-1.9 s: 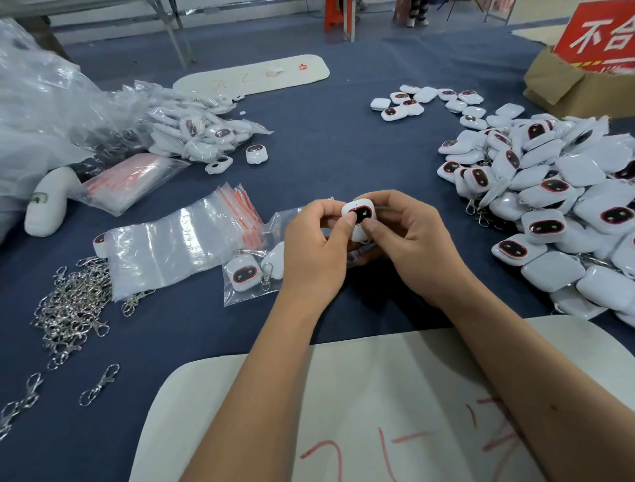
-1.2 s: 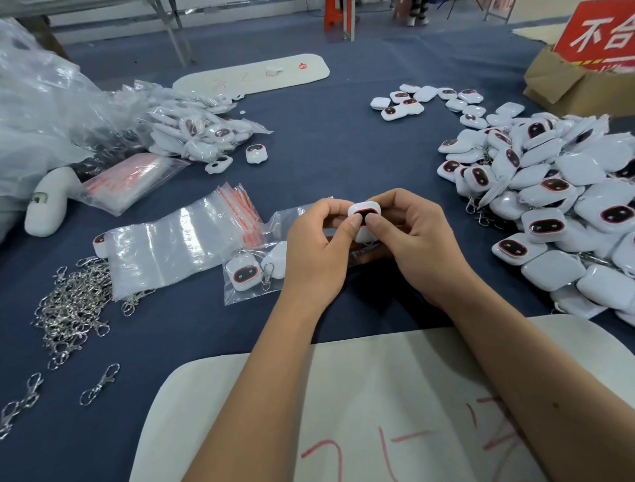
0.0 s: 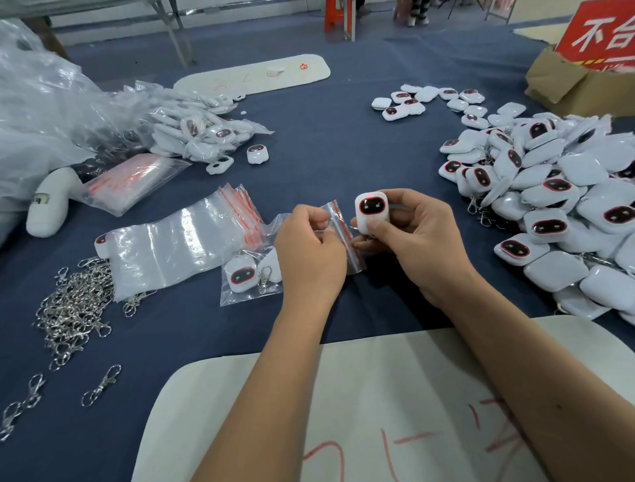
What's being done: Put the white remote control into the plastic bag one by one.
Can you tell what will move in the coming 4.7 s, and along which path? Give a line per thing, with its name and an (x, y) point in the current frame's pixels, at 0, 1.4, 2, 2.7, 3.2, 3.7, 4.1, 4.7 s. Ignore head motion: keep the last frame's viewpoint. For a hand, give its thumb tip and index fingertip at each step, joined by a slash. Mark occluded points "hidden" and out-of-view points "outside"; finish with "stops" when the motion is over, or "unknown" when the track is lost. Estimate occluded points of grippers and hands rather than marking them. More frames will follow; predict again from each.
clear zip bag with remotes: (288, 253) (285, 250) (285, 244) (294, 240) (300, 243) (297, 244) (288, 248) (281, 247)
white keychain remote: (372, 212) (365, 215) (358, 222) hidden hidden hidden hidden hidden
white keychain remote: hidden hidden hidden hidden hidden hidden (426, 220) (361, 216)
left hand: (323, 230)/(328, 219) (333, 226)/(341, 231) (339, 216)/(344, 223) (348, 207)/(353, 209) (361, 235)/(365, 239) (359, 237)/(365, 239) (343, 235)/(350, 233) (339, 215)/(347, 221)
right hand: (367, 220)/(366, 206) (370, 223)/(364, 210) (360, 215)/(369, 211) (362, 244)/(342, 247) (456, 223)/(491, 192) (432, 225)/(449, 194) (419, 221)/(431, 191) (356, 218)/(368, 197)

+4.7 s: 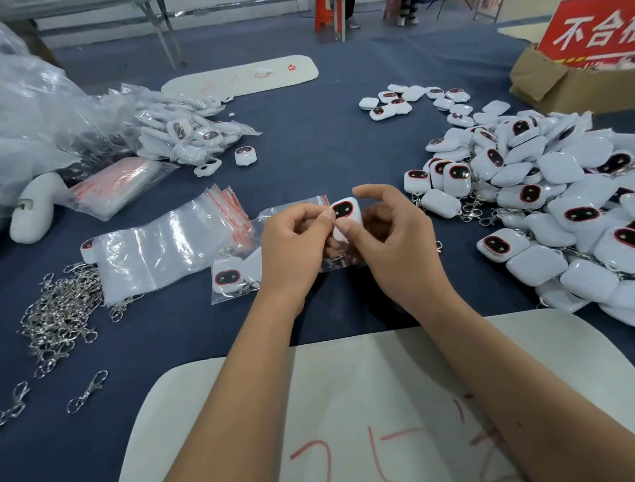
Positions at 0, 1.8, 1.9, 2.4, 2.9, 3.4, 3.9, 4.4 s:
white keychain remote: (346, 216) (356, 211) (362, 208) (446, 142) hidden hidden hidden hidden
white keychain remote: (440, 204) (440, 204) (440, 204) (440, 204) (440, 204) (440, 204) (391, 216) (336, 230)
left hand: (325, 215)/(333, 221) (319, 211)/(333, 219) (324, 211)/(336, 222) (416, 150)/(436, 164) (536, 35)/(530, 73) (430, 151)/(429, 154) (386, 200)/(401, 199) (322, 231)/(331, 225)
right hand: (341, 218)/(353, 197) (361, 208)/(359, 196) (365, 204)/(366, 195) (426, 155)/(439, 149) (566, 45)/(567, 48) (475, 117)/(461, 119) (444, 178)/(442, 188) (347, 236)/(337, 218)

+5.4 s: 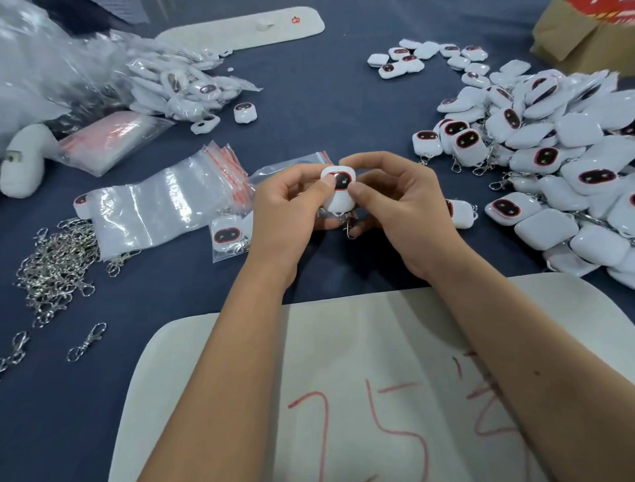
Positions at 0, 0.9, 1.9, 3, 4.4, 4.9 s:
white keychain remote: (338, 189) (348, 191) (348, 178) (369, 166) hidden hidden
left hand: (327, 181)/(337, 176) (338, 185)/(345, 177) (338, 173)/(342, 168) (316, 202)/(321, 212) (333, 164)/(332, 180) (387, 204)/(383, 215)
right hand: (353, 188)/(341, 173) (354, 182)/(345, 178) (353, 191)/(352, 170) (371, 159)/(374, 154) (356, 180)/(324, 179) (410, 151)/(384, 154)

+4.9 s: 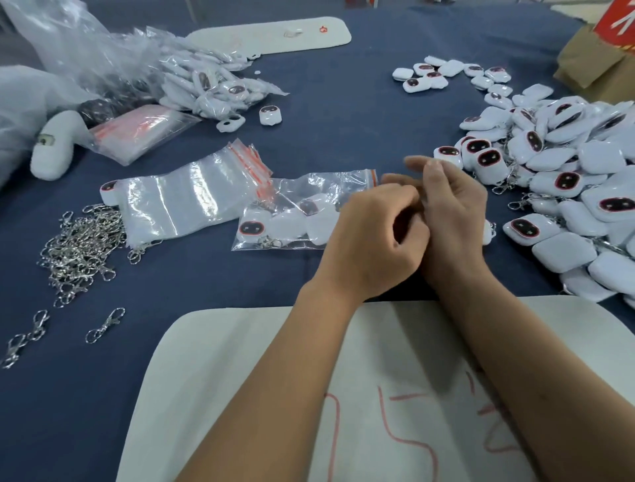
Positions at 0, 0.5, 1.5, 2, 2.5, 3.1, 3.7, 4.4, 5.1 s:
clear zip bag with remotes: (303, 211) (303, 211) (303, 211) (303, 211) (303, 211) (303, 211) (303, 211) (303, 211) (279, 211)
white keychain remote: (486, 233) (434, 213) (393, 184) (382, 191) (380, 182) (378, 185) (383, 184) (361, 151) (391, 171)
left hand: (409, 215)/(404, 226) (386, 219)/(399, 222) (368, 186)/(371, 177) (360, 184)/(372, 184) (369, 182)/(369, 182) (368, 183)/(364, 186) (380, 195)/(373, 187) (359, 166)/(349, 159) (328, 190)/(324, 194)
right hand: (434, 165)/(408, 166) (427, 214)/(430, 179) (392, 179)/(389, 167) (399, 177)/(380, 181) (387, 184)/(382, 170) (385, 185)/(378, 174) (389, 184)/(383, 177) (377, 188)/(367, 179) (403, 172)/(395, 172)

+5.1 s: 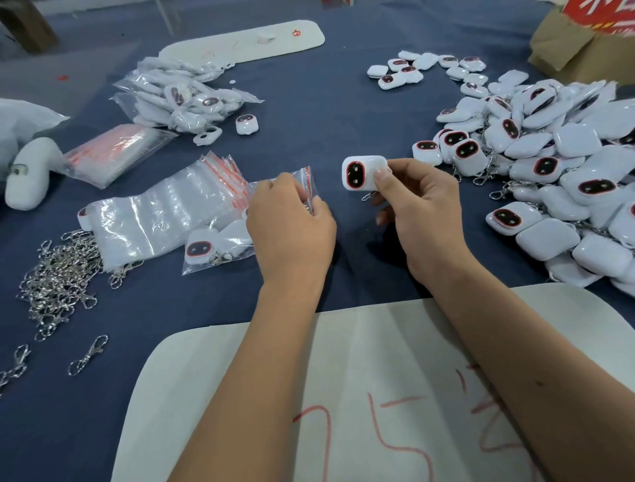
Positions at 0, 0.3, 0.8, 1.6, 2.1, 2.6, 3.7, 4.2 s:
clear zip bag with remotes: (248, 225) (259, 220) (273, 218) (280, 212) (305, 217) (294, 219) (280, 228) (278, 225)
white keychain remote: (364, 173) (359, 183) (357, 190) hidden hidden hidden hidden hidden
white keychain remote: (427, 152) (427, 152) (427, 152) (427, 152) (427, 152) (427, 152) (364, 182) (357, 194)
left hand: (306, 196)/(302, 200) (317, 190)/(321, 205) (334, 193)/(334, 205) (344, 185)/(342, 196) (213, 176)/(221, 181) (373, 212)/(373, 222) (333, 184)/(344, 182) (326, 178)/(345, 193)
right hand: (379, 171)/(371, 172) (375, 172)/(373, 170) (370, 179)/(370, 175) (359, 183)/(360, 187) (383, 197)/(359, 204) (410, 183)/(404, 167) (365, 201)/(371, 167) (343, 210)/(364, 196)

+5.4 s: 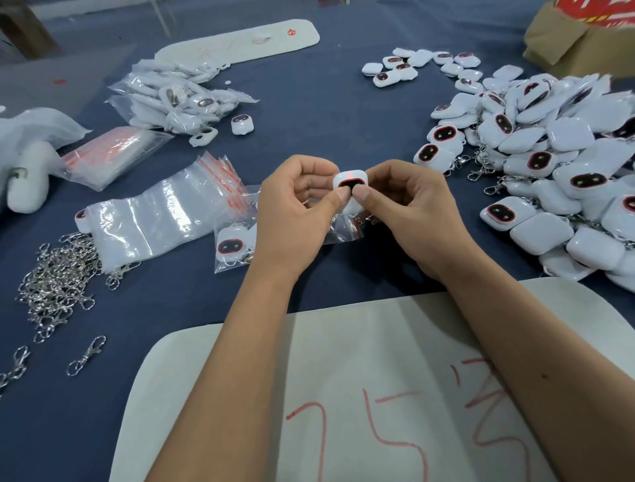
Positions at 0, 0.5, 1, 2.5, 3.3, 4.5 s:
clear zip bag with remotes: (278, 227) (278, 227) (278, 227) (264, 222) (306, 215) (273, 221)
left hand: (344, 190)/(332, 175) (350, 198)/(343, 182) (348, 191)/(342, 179) (322, 184)/(324, 198) (217, 185)/(234, 177) (336, 192)/(343, 206)
right hand: (357, 191)/(356, 192) (359, 192)/(361, 196) (356, 198)/(354, 191) (365, 192)/(356, 181) (358, 177)/(368, 215) (398, 186)/(410, 183)

